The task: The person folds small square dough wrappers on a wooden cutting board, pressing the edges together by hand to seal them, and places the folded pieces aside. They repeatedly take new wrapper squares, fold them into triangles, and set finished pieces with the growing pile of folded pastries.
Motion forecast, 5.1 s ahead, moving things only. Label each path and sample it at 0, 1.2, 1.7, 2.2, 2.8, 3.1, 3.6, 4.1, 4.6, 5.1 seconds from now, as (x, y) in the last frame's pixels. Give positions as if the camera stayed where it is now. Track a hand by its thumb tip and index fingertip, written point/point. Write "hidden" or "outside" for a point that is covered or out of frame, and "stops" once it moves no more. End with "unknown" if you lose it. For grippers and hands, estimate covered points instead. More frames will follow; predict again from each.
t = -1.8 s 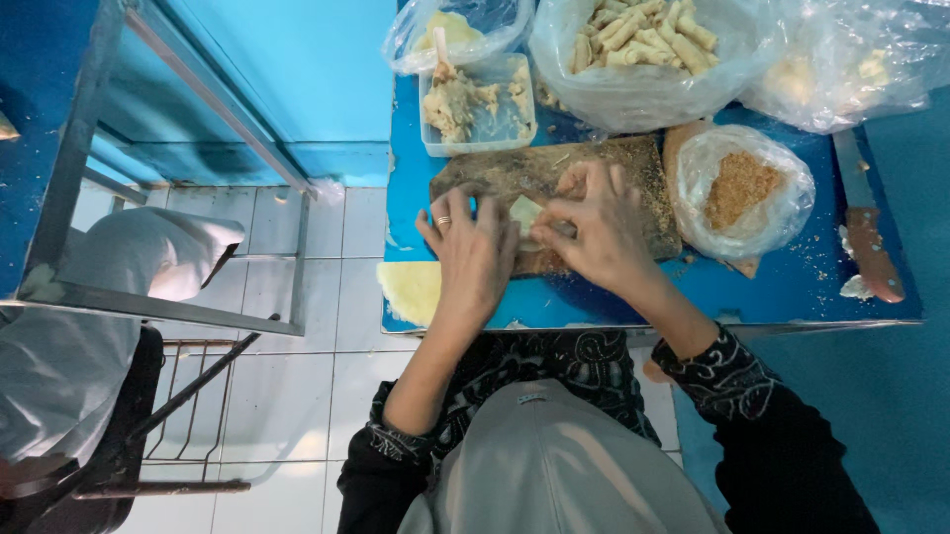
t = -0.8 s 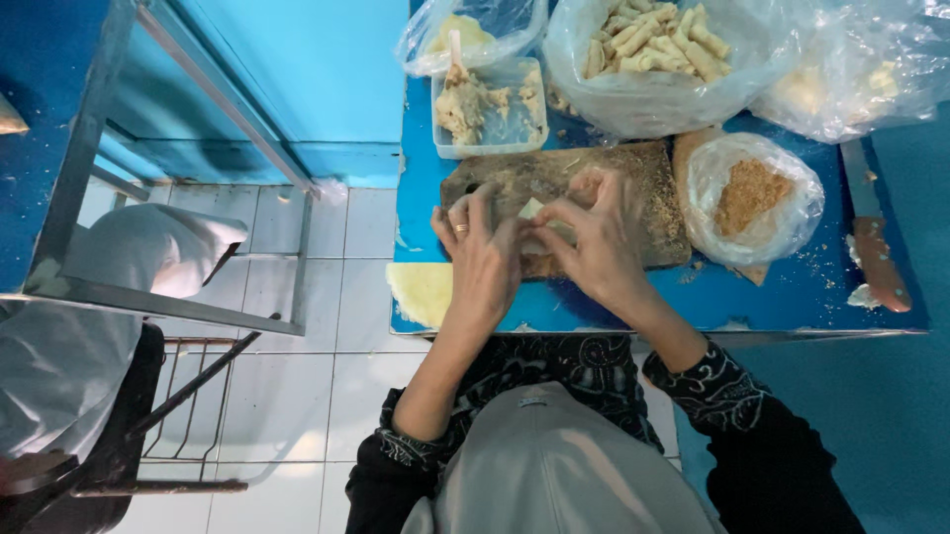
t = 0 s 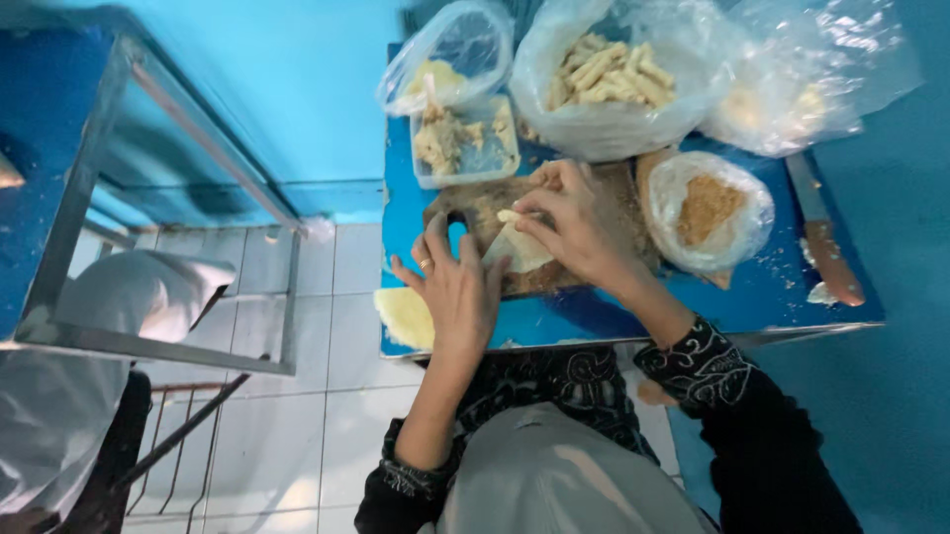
left hand: (503, 266)/(472, 247) (485, 263)/(478, 247) (489, 258)/(488, 242) (501, 250)/(497, 234) (510, 256)/(512, 220) (503, 254)/(497, 233) (498, 264)/(500, 250) (500, 249)/(497, 236) stops
right hand: (519, 226)/(524, 211) (682, 230)/(694, 220) (520, 251)/(527, 241) (556, 250)/(573, 238) (540, 243)/(541, 233) (532, 255)/(531, 238) (535, 284)/(535, 252) (524, 251)/(531, 232) stops

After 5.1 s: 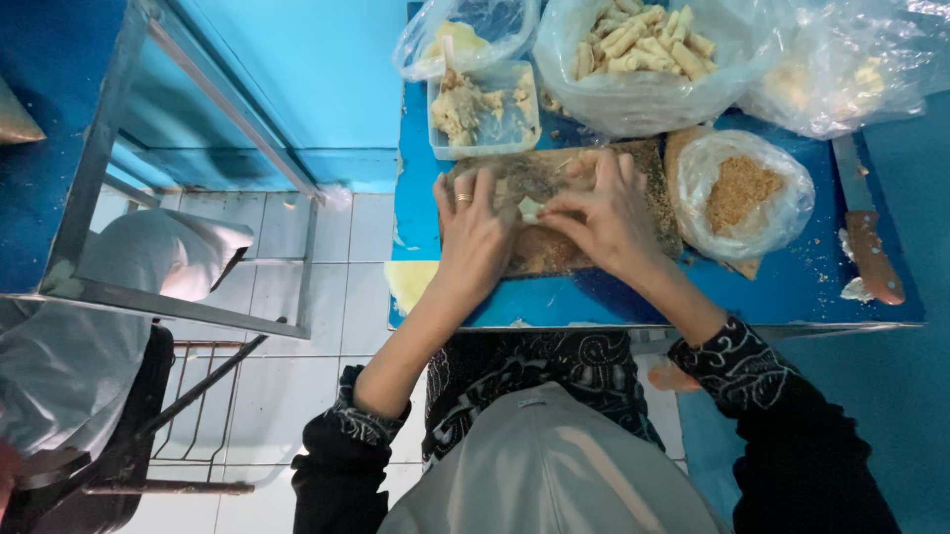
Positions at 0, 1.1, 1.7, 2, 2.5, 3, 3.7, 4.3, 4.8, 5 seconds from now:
small pale dough wrapper: (530, 211) (517, 209) (669, 14) hidden hidden hidden hidden hidden hidden hidden
stack of yellow dough wrappers: (410, 283) (410, 283) (434, 299) (457, 275) (634, 206) (607, 180) (658, 213) (557, 248) (534, 237) (549, 237)
left hand: (514, 223)/(511, 207) (426, 249)/(415, 233) (427, 274)/(420, 237) (445, 260)/(432, 233) (426, 248)/(409, 220) (427, 257)/(407, 229) (461, 247)/(459, 231) (528, 260)/(534, 246) (508, 247)/(520, 243) (529, 258)/(528, 241)
right hand: (544, 224)/(551, 212) (530, 217)/(539, 205) (665, 28)/(681, 15) (620, 88)/(621, 58) (637, 199)/(649, 142) (594, 185)/(601, 135) (662, 220)/(677, 178) (565, 237)/(570, 192) (543, 259)/(547, 238) (555, 249)/(549, 239)

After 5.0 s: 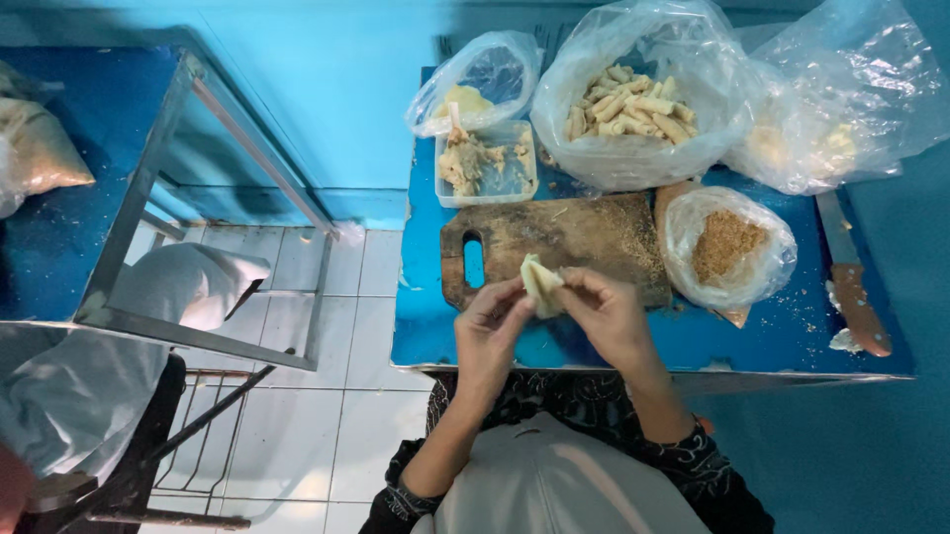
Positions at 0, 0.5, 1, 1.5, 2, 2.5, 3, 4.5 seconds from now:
stack of yellow dough wrappers: (540, 285) (535, 288) (548, 312) (457, 291) (502, 298) (513, 303) (510, 312) (507, 319)
thin pale dough wrapper: hidden hidden (566, 294) (607, 235) (546, 254) stops
thin pale dough wrapper: hidden hidden hidden hidden hidden (539, 300) (563, 279) (562, 303)
left hand: (530, 300)/(529, 283) (531, 300)/(530, 295) (539, 303)/(540, 305) (434, 292)/(440, 291) (485, 301)/(485, 293) (508, 306)/(502, 302) (491, 302)/(487, 295) (485, 311)/(481, 280)
right hand: (556, 291)/(550, 281) (557, 308)/(553, 299) (561, 314)/(560, 297) (607, 236)/(612, 227) (534, 302)/(542, 267) (550, 308)/(546, 297) (596, 274)/(581, 266) (587, 281)/(577, 282)

